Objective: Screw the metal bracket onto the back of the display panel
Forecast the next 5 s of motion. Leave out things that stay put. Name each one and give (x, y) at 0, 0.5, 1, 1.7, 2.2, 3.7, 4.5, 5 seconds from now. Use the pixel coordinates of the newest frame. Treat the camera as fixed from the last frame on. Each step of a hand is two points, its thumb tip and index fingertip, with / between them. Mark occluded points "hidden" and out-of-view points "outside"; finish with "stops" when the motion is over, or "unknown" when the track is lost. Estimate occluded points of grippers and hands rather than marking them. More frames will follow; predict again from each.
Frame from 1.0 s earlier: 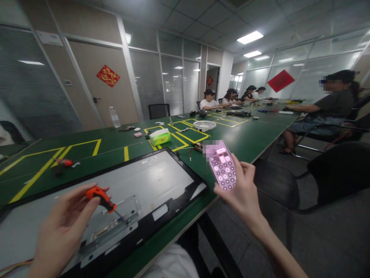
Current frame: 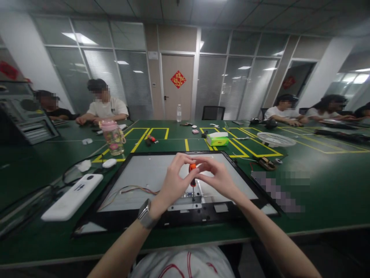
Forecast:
left hand: (186, 172)/(184, 171) (175, 171)/(182, 169) (158, 188)/(165, 189) (157, 184)/(161, 185) (159, 187)/(160, 188) stops
right hand: (185, 182)/(182, 165) (189, 177)/(183, 170) (195, 169)/(186, 165) (185, 165)/(183, 165) (193, 170)/(187, 167) (192, 172)/(185, 167) (189, 176)/(190, 177) (192, 175)/(187, 175)

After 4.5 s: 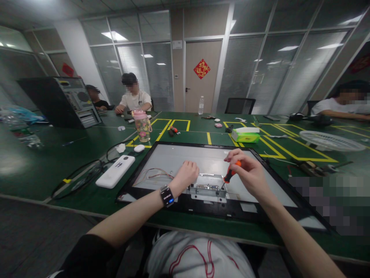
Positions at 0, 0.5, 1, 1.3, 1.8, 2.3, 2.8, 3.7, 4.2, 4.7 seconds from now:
right hand: (220, 170)/(220, 171) (223, 169)/(217, 169) (223, 168)/(216, 165) (224, 166)/(219, 165) (223, 171)/(218, 168) (222, 168)/(215, 158) (225, 166)/(217, 163) (227, 165)/(218, 162) (226, 171)/(220, 170) (227, 168)/(220, 167)

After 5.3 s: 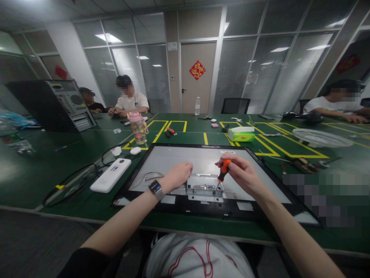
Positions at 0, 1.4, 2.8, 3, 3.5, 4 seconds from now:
right hand: (219, 169)/(213, 165) (218, 166)/(212, 156) (218, 168)/(213, 166) (218, 165)/(209, 159) (217, 170)/(215, 168) (217, 169)/(213, 165)

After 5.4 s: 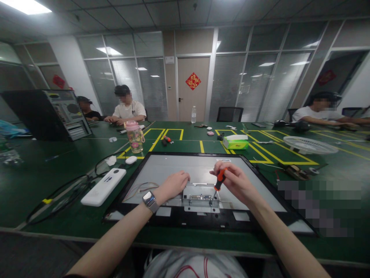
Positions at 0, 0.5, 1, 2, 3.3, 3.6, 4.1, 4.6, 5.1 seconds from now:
right hand: (215, 176)/(210, 175) (215, 177)/(210, 176) (213, 174)/(206, 171) (214, 176)/(209, 177) (212, 174)/(205, 175) (210, 177)/(205, 176) (208, 172)/(201, 169) (207, 174)/(205, 173) (213, 174)/(207, 170)

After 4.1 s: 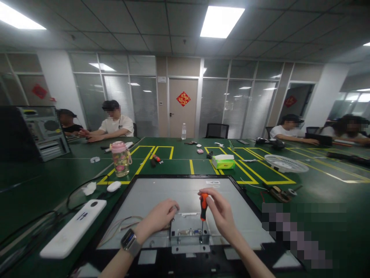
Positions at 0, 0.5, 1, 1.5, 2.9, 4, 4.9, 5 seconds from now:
orange and black screwdriver: (203, 210) (206, 211) (208, 209) (209, 213) (210, 211) (193, 211) (196, 209) (190, 209)
left hand: (165, 215)/(169, 218) (165, 215)/(169, 218) (166, 215)/(169, 219) (162, 218)/(166, 223) (159, 221)/(167, 222) outside (209, 248)/(212, 251) (198, 230)/(199, 233)
right hand: (197, 204)/(190, 200) (197, 207)/(195, 205) (202, 206)/(196, 201) (204, 207)/(198, 204) (204, 206)/(198, 199) (176, 209)/(171, 205) (180, 207)/(174, 198) (177, 212)/(171, 201)

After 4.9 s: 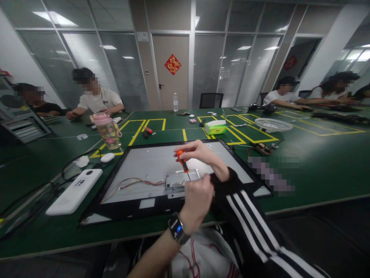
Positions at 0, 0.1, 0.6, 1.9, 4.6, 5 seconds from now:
orange and black screwdriver: (184, 164) (178, 164) (197, 163) (201, 165) (190, 163) (201, 167)
left hand: (197, 193)/(199, 194) (187, 181)/(188, 184) (160, 171)/(162, 173) (158, 179)/(162, 180) outside (157, 179)/(163, 177)
right hand: (169, 164)/(163, 158) (166, 168)/(160, 161) (190, 161)/(188, 152) (200, 164)/(195, 158) (178, 162)/(175, 159) (199, 162)/(194, 164)

